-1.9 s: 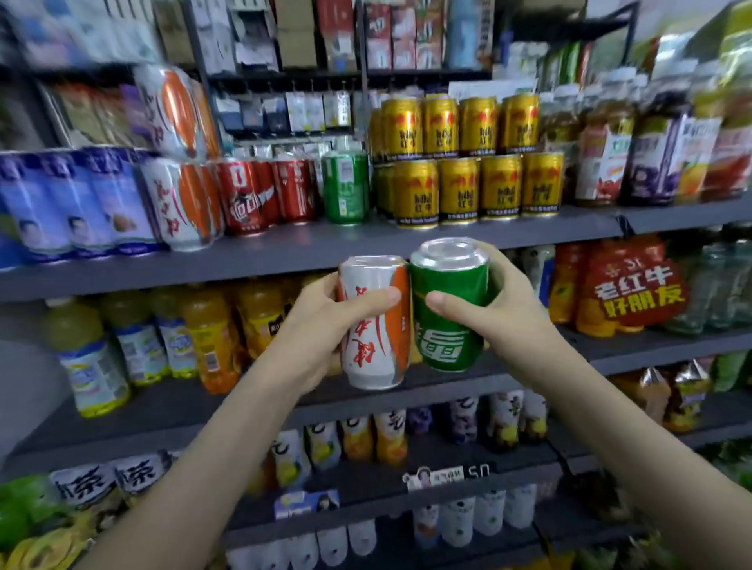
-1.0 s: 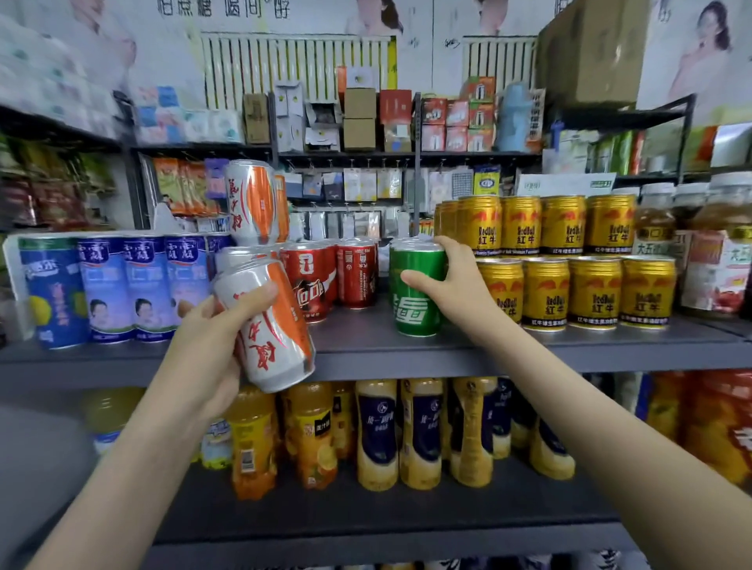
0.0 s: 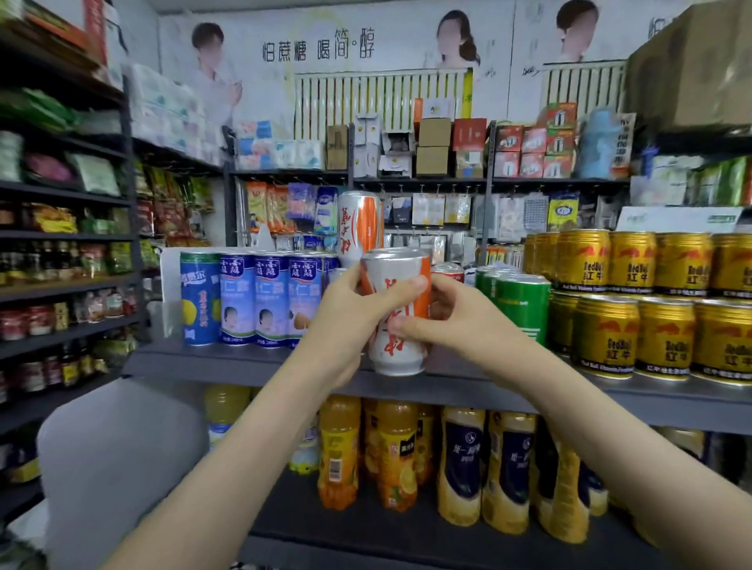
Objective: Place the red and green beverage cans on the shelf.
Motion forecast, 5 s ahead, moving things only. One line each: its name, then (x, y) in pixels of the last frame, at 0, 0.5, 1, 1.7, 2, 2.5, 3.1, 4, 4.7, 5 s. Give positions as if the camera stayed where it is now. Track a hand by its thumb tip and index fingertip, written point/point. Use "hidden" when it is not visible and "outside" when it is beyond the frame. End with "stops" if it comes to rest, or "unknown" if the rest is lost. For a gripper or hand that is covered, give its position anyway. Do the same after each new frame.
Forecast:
white and orange can: (396, 311) (363, 218) (350, 225) stops
left hand: (422, 286)/(411, 265) (345, 281)/(321, 239) (345, 290)/(326, 247) (354, 285)/(327, 217) (351, 284)/(329, 222) (366, 298)/(353, 252) outside outside outside outside
right hand: (383, 326)/(391, 286) (343, 227)/(361, 212) (331, 229)/(369, 213) (332, 252)/(361, 220) (334, 261)/(363, 226) (374, 299)/(385, 258) outside unknown

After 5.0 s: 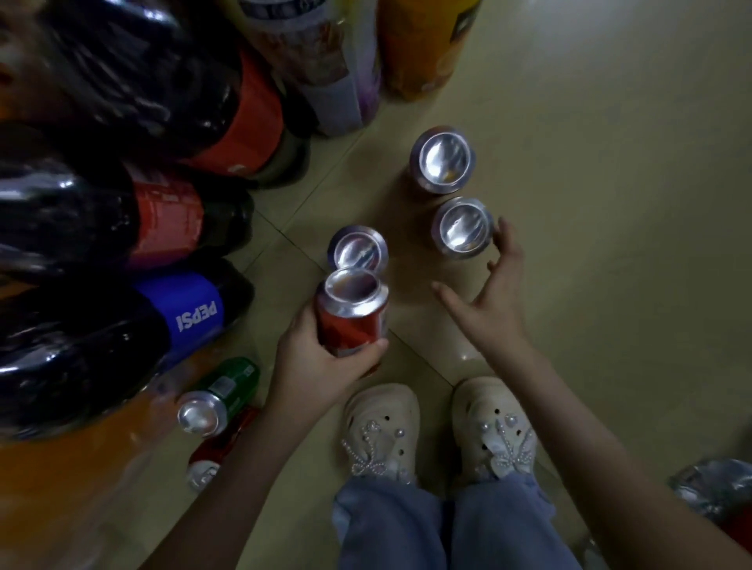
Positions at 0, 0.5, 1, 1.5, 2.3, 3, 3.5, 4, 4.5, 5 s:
red cola can: (351, 311) (313, 366) hidden hidden hidden hidden hidden hidden hidden hidden
red cola can: (461, 227) (480, 272) hidden hidden hidden hidden hidden hidden hidden hidden
left hand: (385, 349)/(348, 300) (357, 389)/(323, 347) unknown
right hand: (436, 280)/(499, 223) (448, 294)/(492, 248) unknown

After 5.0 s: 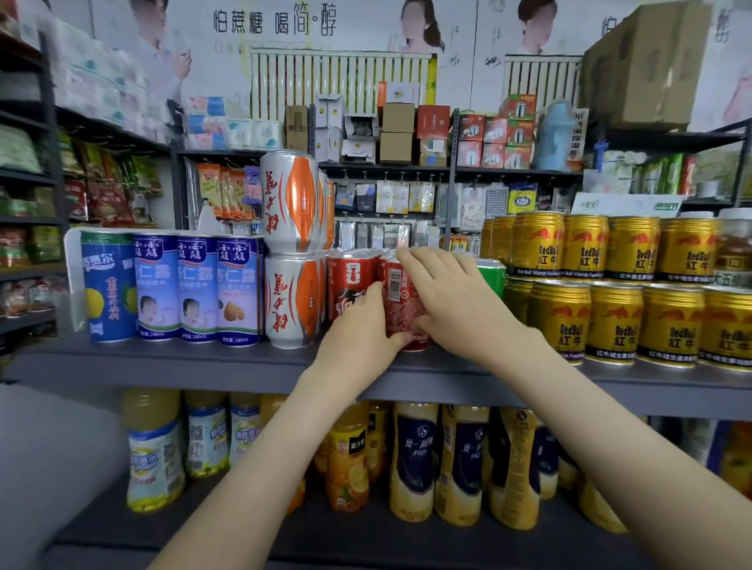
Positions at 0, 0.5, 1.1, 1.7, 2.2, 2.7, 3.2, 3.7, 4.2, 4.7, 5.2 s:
green Sprite can: hidden hidden outside outside outside outside outside outside (191, 524) (210, 350) (223, 331)
red cola can: hidden hidden outside outside outside outside outside outside (299, 474) (351, 312) (344, 300)
left hand: (414, 328)/(387, 274) outside outside outside outside outside outside outside (186, 522)/(219, 458) (206, 324)/(213, 314) (221, 307)/(227, 291)
right hand: (421, 322)/(404, 253) outside outside outside outside outside outside outside (256, 535)/(293, 454) (315, 326)/(358, 306) (328, 322)/(376, 272)

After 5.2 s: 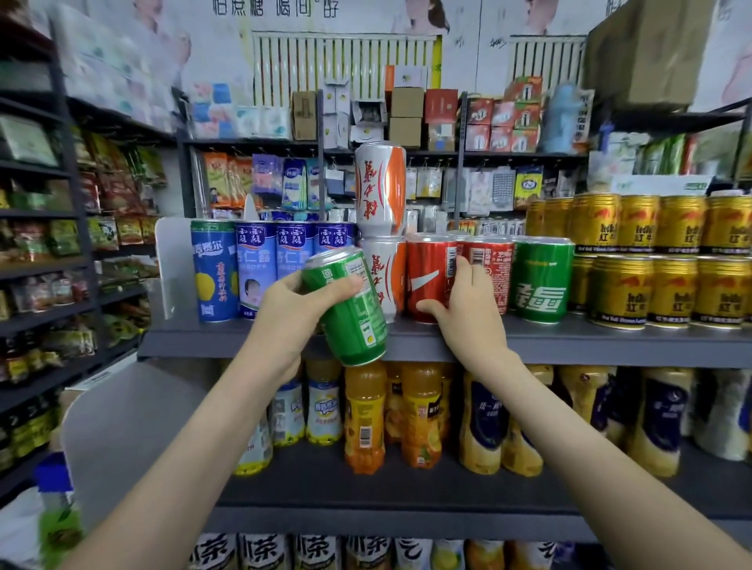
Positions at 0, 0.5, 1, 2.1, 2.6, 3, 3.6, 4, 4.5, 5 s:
green Sprite can: (345, 306) (422, 296) (559, 244) (525, 201) (525, 194) (515, 204) (517, 206) stops
red cola can: (431, 277) (450, 278) stops
left hand: (359, 283)/(349, 271) (450, 274)/(433, 257) (626, 213)/(582, 197) (527, 260)/(510, 221) (530, 246)/(502, 212) (516, 232)/(487, 219) (514, 237)/(490, 224) (515, 241)/(493, 226) (512, 242)/(491, 220) (517, 245)/(509, 202)
right hand: (419, 297)/(459, 252) (448, 282)/(455, 239) (574, 237)/(581, 172) (514, 171)/(528, 171) (513, 165)/(528, 172) (499, 176)/(520, 163) (509, 181)/(513, 171) (517, 186)/(518, 163) (517, 199)/(515, 155) (546, 188)/(543, 149)

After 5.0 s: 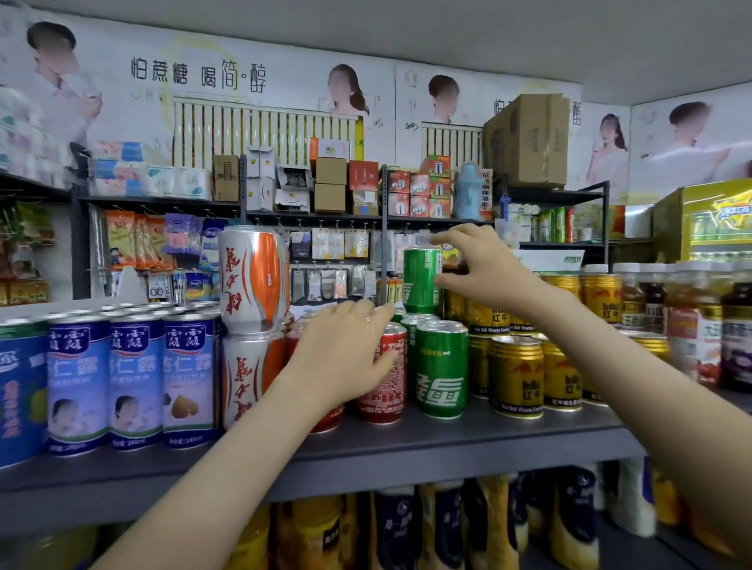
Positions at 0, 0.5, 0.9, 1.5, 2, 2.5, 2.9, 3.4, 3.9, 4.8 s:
red cola can: hidden outside outside outside outside outside outside outside outside (323, 462)
red cola can: hidden outside outside outside outside outside outside outside outside (465, 419)
left hand: (406, 338)/(397, 289) outside outside unknown
right hand: (433, 274)/(427, 234) outside outside unknown

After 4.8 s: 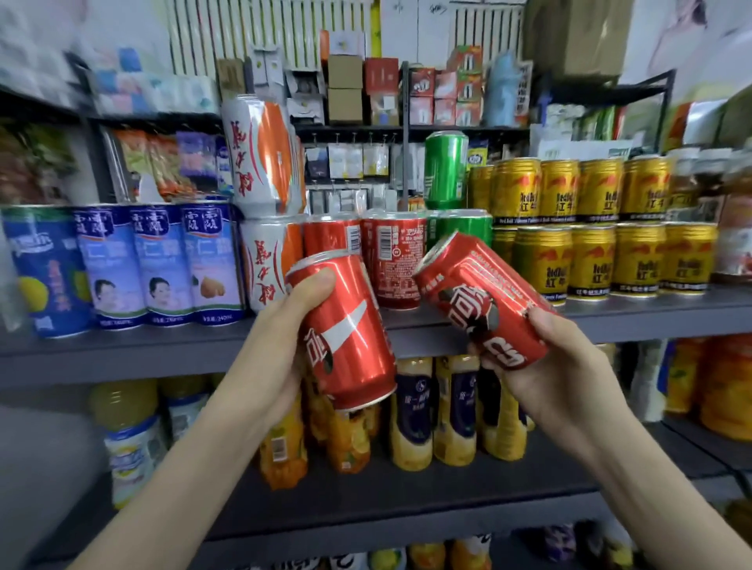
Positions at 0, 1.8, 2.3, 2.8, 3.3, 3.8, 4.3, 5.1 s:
red cola can: (343, 329) hidden hidden (164, 197) (168, 200) (169, 198) (179, 204) (376, 153)
red cola can: (484, 301) (341, 165) (339, 176) (338, 175) (340, 172) (331, 170) (331, 169) (297, 103)
right hand: (524, 329)/(485, 286) (304, 134)/(334, 135) (298, 145)/(329, 137) (304, 146)/(334, 135) (304, 136)/(336, 124) (296, 131)/(332, 117) (304, 141)/(328, 123) (373, 151)/(360, 106)

